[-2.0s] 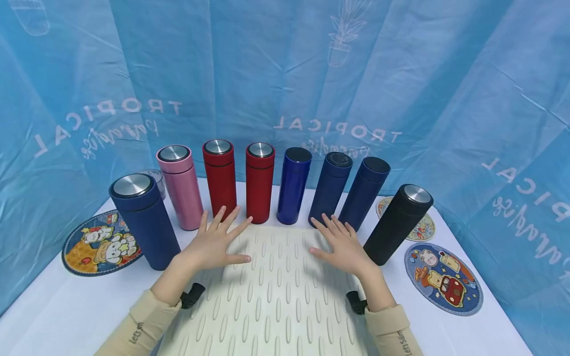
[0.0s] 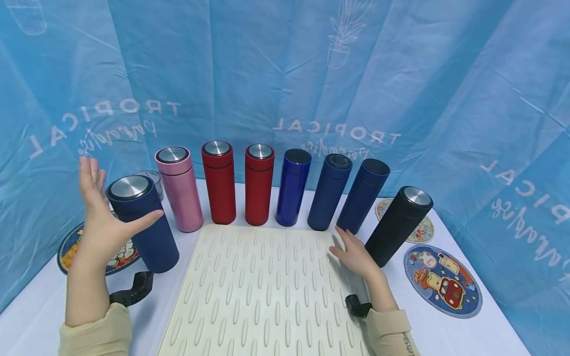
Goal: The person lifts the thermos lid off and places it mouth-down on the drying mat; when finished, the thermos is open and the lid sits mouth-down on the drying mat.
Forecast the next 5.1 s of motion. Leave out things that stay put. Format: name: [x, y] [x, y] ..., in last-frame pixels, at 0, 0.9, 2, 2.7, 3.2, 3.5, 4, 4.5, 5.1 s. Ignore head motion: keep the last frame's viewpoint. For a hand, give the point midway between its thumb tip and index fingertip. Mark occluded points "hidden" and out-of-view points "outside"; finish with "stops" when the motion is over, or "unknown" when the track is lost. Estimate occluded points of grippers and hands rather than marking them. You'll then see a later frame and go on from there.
navy blue thermos body: [151, 235] [149, 233] [149, 233] [200, 214] [227, 214] [233, 217] [234, 224] [236, 231] [240, 235]
navy thermos lid with steel top: [132, 193] [131, 192] [132, 192] [203, 184] [258, 193] [273, 202] [286, 217] [296, 229] [300, 235]
left hand: [122, 186] [136, 207] [147, 220] [202, 204] [234, 209] [244, 213] [252, 221] [260, 231] [263, 236]

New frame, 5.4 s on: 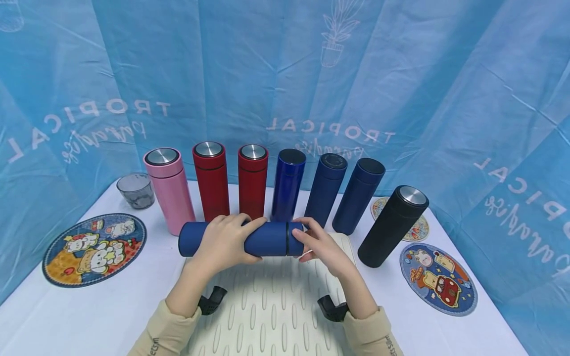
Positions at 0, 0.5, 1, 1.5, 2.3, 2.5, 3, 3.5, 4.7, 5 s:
right hand: [288, 226] [287, 227] [286, 231] [283, 239] [290, 221] [289, 228] [287, 233] [286, 237] stops

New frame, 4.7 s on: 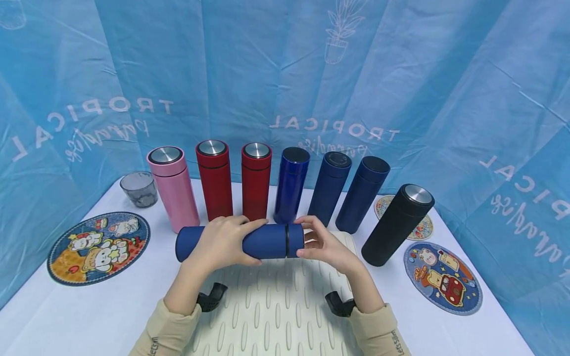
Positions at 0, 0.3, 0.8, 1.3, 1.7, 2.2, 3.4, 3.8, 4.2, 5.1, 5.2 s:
right hand: [289, 234] [289, 238] [294, 223] [290, 229] [288, 230] [287, 239] [289, 234] [288, 235] [293, 228] [294, 233] [296, 233]

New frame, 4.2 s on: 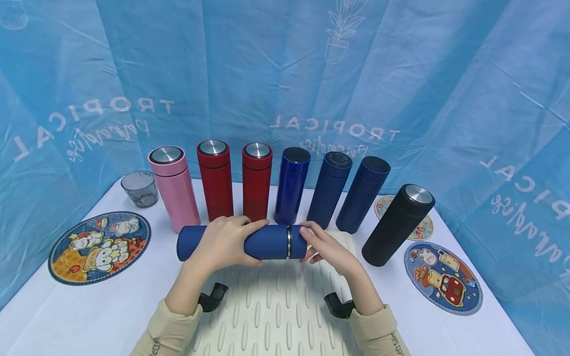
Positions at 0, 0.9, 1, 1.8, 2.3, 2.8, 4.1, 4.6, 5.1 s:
navy blue thermos body: [233, 242] [234, 242] [234, 242] [230, 235] [197, 233] [162, 230] [153, 232] stops
navy thermos lid with steel top: [299, 241] [303, 238] [304, 238] [308, 237] [306, 237] [306, 238] [304, 240] [301, 240] [274, 233]
left hand: [260, 242] [259, 241] [259, 240] [249, 232] [203, 223] [158, 216] [147, 212] stops
right hand: [294, 228] [295, 233] [297, 233] [300, 231] [300, 233] [299, 233] [298, 235] [294, 233] [264, 230]

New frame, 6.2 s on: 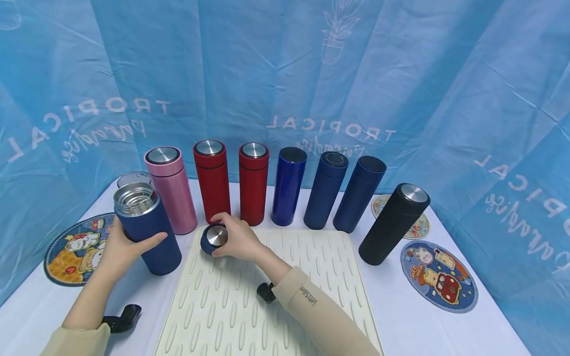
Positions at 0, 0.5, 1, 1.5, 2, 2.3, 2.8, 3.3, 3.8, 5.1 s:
right hand: [208, 236] [203, 240] [203, 242] [210, 231] [244, 225] [264, 223] [285, 222] [307, 221] [319, 223] [325, 227]

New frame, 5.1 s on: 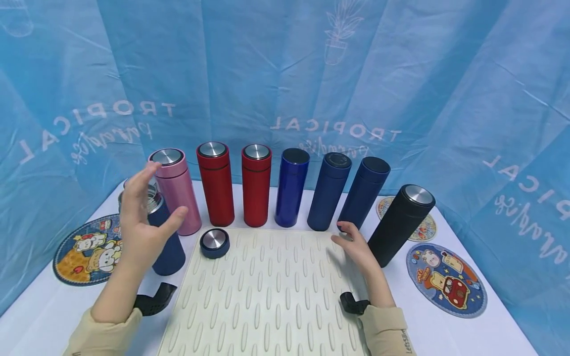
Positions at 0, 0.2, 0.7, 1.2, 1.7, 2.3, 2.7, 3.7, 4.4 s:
pink thermos: [176, 191] [176, 191] [176, 191] [176, 191] [176, 191] [176, 190] [182, 192] [224, 194] [240, 211]
left hand: [166, 186] [187, 186] [203, 186] [197, 186] [186, 184] [174, 187] [176, 188] [219, 193] [242, 210]

